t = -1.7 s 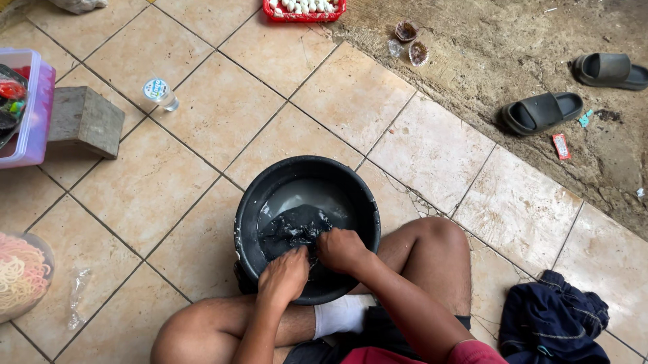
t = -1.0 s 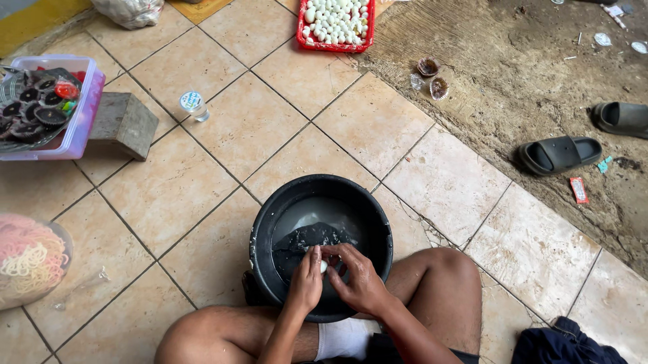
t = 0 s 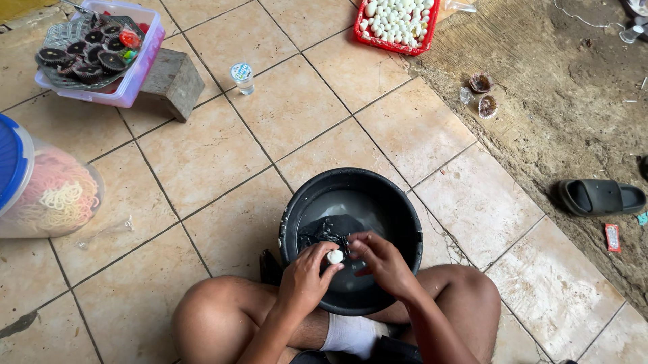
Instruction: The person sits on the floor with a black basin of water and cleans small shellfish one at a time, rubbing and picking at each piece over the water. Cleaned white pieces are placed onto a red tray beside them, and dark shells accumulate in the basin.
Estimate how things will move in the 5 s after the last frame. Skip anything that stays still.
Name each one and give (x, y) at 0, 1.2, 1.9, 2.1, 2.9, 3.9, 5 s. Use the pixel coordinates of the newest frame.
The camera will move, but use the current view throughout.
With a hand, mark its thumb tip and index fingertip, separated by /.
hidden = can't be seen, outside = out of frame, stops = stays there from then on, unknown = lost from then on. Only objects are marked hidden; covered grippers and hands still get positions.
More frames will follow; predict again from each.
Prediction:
black plastic bag: (328, 232) (336, 232) (332, 237) (327, 239) (345, 232) (356, 227) (355, 220)
left hand: (342, 263)/(336, 247) (351, 269)/(349, 250) (352, 266)/(329, 255) (342, 276)/(332, 268) (345, 293)/(326, 289) (346, 292)/(331, 287) (353, 243)/(337, 233)
right hand: (355, 249)/(349, 245) (361, 257)/(365, 256) (360, 252)/(362, 245) (350, 248)/(352, 245) (353, 255)/(352, 244) (358, 255)/(346, 238) (362, 271)/(359, 234)

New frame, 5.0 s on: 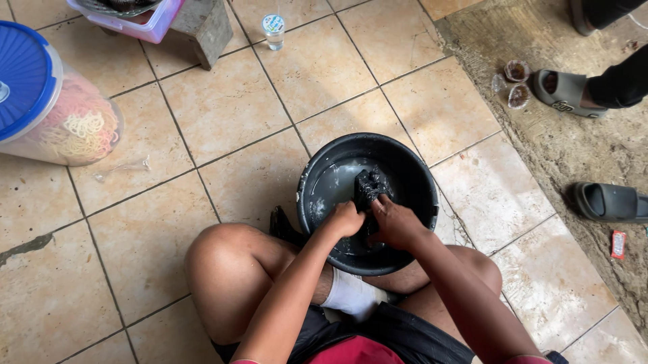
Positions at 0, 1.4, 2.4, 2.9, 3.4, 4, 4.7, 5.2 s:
black plastic bag: (370, 189) (364, 147) (355, 192) stops
left hand: (364, 211)/(349, 201) (369, 151)/(360, 141) (353, 207)/(349, 205) (329, 235)/(331, 233) (337, 233)/(337, 229) (344, 234)/(345, 231) (368, 205)/(370, 203) (361, 201)/(350, 207)
right hand: (371, 237)/(373, 202) (371, 221)/(378, 222) (342, 205)/(347, 202) (358, 242)/(363, 240) (360, 252)/(357, 248) (363, 257)/(357, 253) (369, 222)/(373, 205) (367, 237)/(360, 230)

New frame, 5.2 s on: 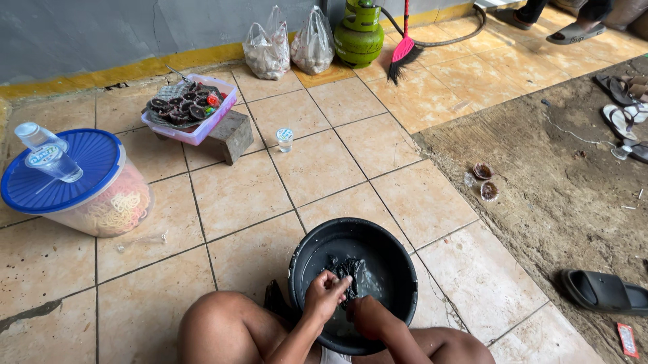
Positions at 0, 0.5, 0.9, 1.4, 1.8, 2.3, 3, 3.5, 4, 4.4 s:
left hand: (349, 280)/(340, 286) (333, 275)/(342, 276) (333, 281)/(337, 273) (343, 274)/(340, 282) (337, 284)/(345, 277) (345, 285)/(347, 283) (349, 289)/(354, 285) (351, 290)/(359, 285) (357, 294)/(368, 290) (343, 285)/(347, 276)
right hand: (358, 322)/(351, 314) (350, 297)/(359, 303) (354, 297)/(351, 293) (361, 290)/(355, 282) (361, 288)/(361, 282) (358, 293)/(359, 285) (356, 297)/(359, 289) (356, 297)/(360, 290) (365, 292)/(364, 292) (364, 289)/(367, 277)

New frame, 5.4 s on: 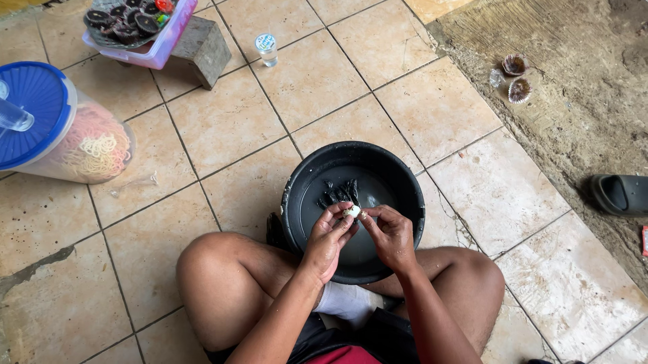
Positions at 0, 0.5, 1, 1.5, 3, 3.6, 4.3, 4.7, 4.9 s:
small white quail egg: (353, 211) (363, 218) (338, 207) (353, 219) (358, 219) hidden hidden hidden hidden
left hand: (349, 217)/(351, 206) (353, 213)/(364, 211) (330, 206)/(341, 202) (347, 215)/(355, 216) (351, 220)/(361, 207) (338, 222)/(341, 222) (347, 228)/(342, 228) (350, 225)/(340, 232) (352, 216)/(351, 226)
right hand: (363, 216)/(362, 212) (368, 218)/(365, 219) (363, 214)/(362, 203) (364, 215)/(367, 214) (372, 209)/(369, 211) (355, 220)/(364, 223) (351, 265)/(348, 260) (356, 265)/(354, 266) (351, 240)/(354, 226)

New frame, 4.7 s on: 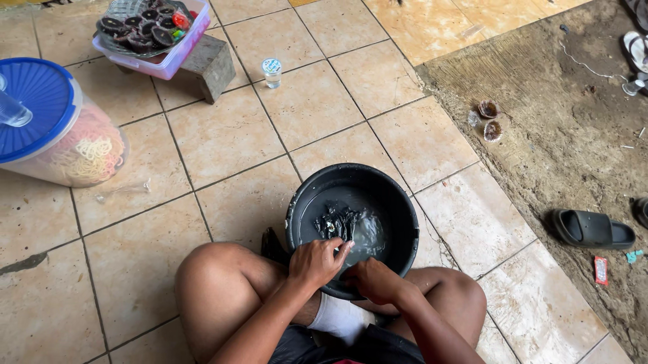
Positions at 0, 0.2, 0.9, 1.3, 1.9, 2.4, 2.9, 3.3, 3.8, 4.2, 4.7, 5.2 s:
orange plastic tray: hidden hidden hidden outside (402, 102) (404, 154) (407, 162) stops
small white quail egg: hidden hidden (343, 250) (342, 259) (347, 281) (344, 249) (346, 235) (347, 226) (355, 235) (356, 235) (361, 235) (355, 236)
left hand: (351, 244)/(339, 251) (354, 235)/(350, 245) (343, 250)/(337, 247) (350, 256)/(338, 258) (351, 277)/(339, 281) (351, 248)/(343, 249) (364, 247)/(361, 248) (355, 228)/(351, 229) (356, 237)/(355, 236) (356, 238)/(359, 233) (361, 237)/(367, 231) (358, 238)/(358, 231)
right hand: (352, 284)/(349, 285) (351, 258)/(354, 245) (467, 146)/(464, 145) (438, 153)/(433, 154) (401, 161)/(407, 141) (417, 223)/(411, 204) (372, 267)/(373, 263) (358, 238)/(358, 223) (362, 242)/(365, 237) (364, 239)/(365, 235) (370, 234)/(368, 236) (364, 239)/(367, 236)

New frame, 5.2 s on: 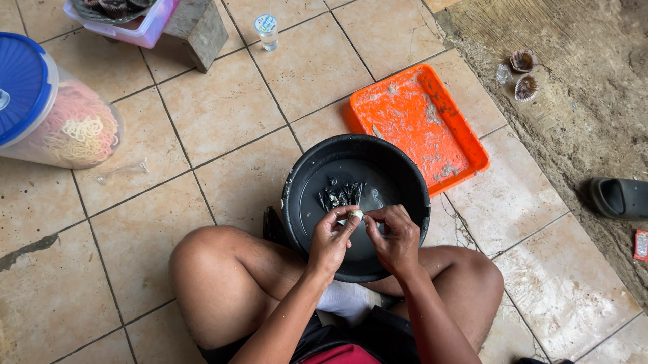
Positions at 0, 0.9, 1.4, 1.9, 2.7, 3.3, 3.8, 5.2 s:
small white quail egg: hidden hidden (347, 238) hidden hidden (333, 234) (328, 234) hidden
small white quail egg: (356, 214) (364, 213) (356, 211) (353, 212) (359, 213) (343, 212) (351, 219) (359, 218)
left hand: (359, 217)/(361, 209) (362, 219)/(366, 205) (355, 208)/(366, 212) (357, 213)/(360, 215) (356, 214)/(364, 205) (335, 206)/(350, 202) (358, 227)/(355, 210) (355, 221)/(362, 208)
right hand: (366, 218)/(369, 215) (372, 212)/(368, 211) (374, 211)/(373, 209) (362, 218)/(365, 212) (372, 214)/(368, 215) (380, 205)/(379, 201) (361, 221)/(364, 218) (369, 215)/(368, 214)

